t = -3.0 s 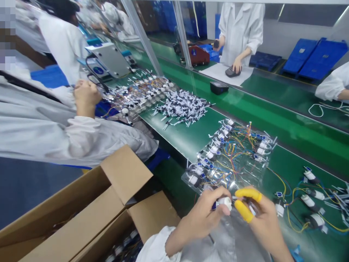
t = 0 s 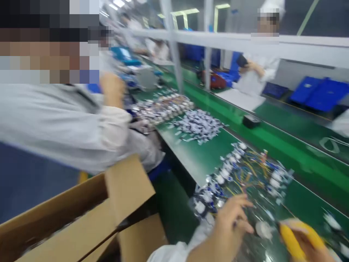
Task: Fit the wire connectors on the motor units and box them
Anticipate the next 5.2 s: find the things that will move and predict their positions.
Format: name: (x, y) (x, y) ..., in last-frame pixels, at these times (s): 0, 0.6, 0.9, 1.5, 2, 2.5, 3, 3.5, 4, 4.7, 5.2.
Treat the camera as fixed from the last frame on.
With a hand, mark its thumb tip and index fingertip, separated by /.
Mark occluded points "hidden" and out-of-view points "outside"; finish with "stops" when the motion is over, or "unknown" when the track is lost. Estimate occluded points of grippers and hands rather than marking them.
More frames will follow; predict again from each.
white and black motor unit with wires: (264, 230) (281, 250) (277, 261) hidden hidden (271, 255) hidden hidden hidden (320, 251) (302, 225)
left hand: (253, 226)/(249, 232) (255, 228)/(260, 224) (259, 228)/(265, 223) (258, 229)/(264, 230) (254, 230)/(270, 242) (255, 233)/(266, 239) (253, 236)/(266, 252) (252, 240)/(268, 250) (262, 251)/(271, 236) outside/(286, 261) (273, 212)/(273, 218)

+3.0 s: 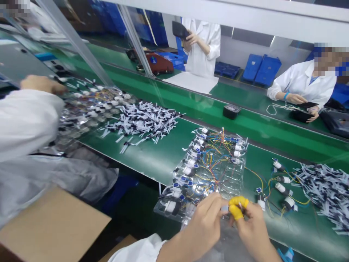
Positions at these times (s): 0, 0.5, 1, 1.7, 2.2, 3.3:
white and black motor unit with wires: hidden hidden hidden (261, 190) (253, 176) (235, 168)
left hand: (216, 206)/(227, 212) (216, 209)/(227, 211) (225, 213)/(231, 197) (247, 225)/(244, 208) (235, 176)/(236, 181) (222, 167)/(217, 155)
right hand: (231, 209)/(225, 212) (238, 213)/(230, 209) (242, 211)/(238, 210) (278, 175)/(275, 167) (265, 170)/(260, 164) (285, 171)/(286, 166)

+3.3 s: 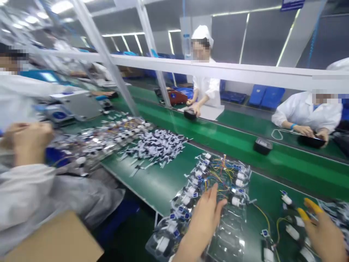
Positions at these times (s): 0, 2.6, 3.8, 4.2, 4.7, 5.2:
white and black motor unit with wires: hidden (206, 226) (197, 240) (201, 239) (206, 254) (202, 256)
black connector with clear tubes: hidden (255, 209) (214, 239) (227, 238) (220, 261) (218, 255)
left hand: (221, 200)/(218, 185) (206, 223)/(215, 222) (191, 217)/(198, 236) (201, 215)/(203, 235) (207, 225)/(209, 249) (200, 225)/(206, 246)
right hand: (298, 211)/(299, 204) (253, 217)/(248, 204) (204, 245)/(198, 240) (226, 228)/(222, 219) outside/(212, 254) (213, 261)/(213, 249)

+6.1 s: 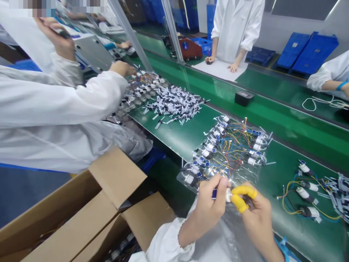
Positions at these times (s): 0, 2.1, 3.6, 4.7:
white and black motor unit with wires: (227, 195) hidden (262, 215) hidden
left hand: (226, 180)/(229, 193) (242, 188)/(240, 199) (245, 182)/(239, 173) (241, 192)/(253, 193)

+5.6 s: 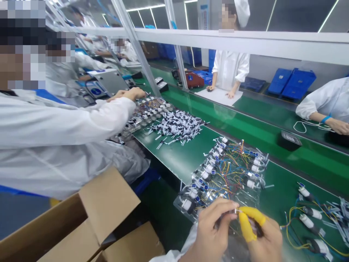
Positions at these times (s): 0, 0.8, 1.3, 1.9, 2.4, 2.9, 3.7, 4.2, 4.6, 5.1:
white and black motor unit with wires: hidden hidden hidden hidden (264, 246) (254, 191) (250, 191) stops
white and black motor unit with wires: hidden hidden hidden hidden hidden hidden (231, 186) (243, 190) (252, 192) (263, 195)
left hand: (232, 212)/(241, 211) (214, 217)/(231, 217) (217, 217)/(219, 219) (228, 233)/(231, 240) (242, 243)/(244, 220) (241, 191)/(240, 191) (241, 189)/(232, 184) unknown
right hand: (241, 220)/(239, 216) (235, 216)/(230, 221) (226, 225)/(220, 223) (239, 245)/(233, 255) (266, 233)/(263, 243) (263, 191)/(259, 188) (282, 215)/(285, 196) (339, 234)/(342, 242) outside outside

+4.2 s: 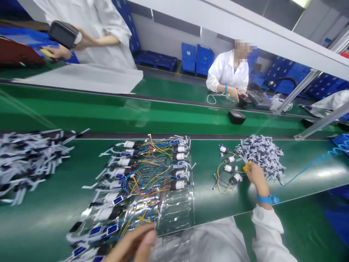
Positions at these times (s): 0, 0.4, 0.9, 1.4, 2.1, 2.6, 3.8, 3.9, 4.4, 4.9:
white and black motor unit with wires: (161, 196) (174, 189) (188, 182) (178, 212) (190, 210) (185, 211) (166, 238) (167, 239) (173, 237) (173, 234)
black connector with clear tubes: hidden hidden hidden hidden (255, 149) (227, 185) (198, 233) (200, 221) (207, 207) (196, 216)
right hand: (244, 163)/(246, 166) (247, 157)/(251, 149) outside unknown

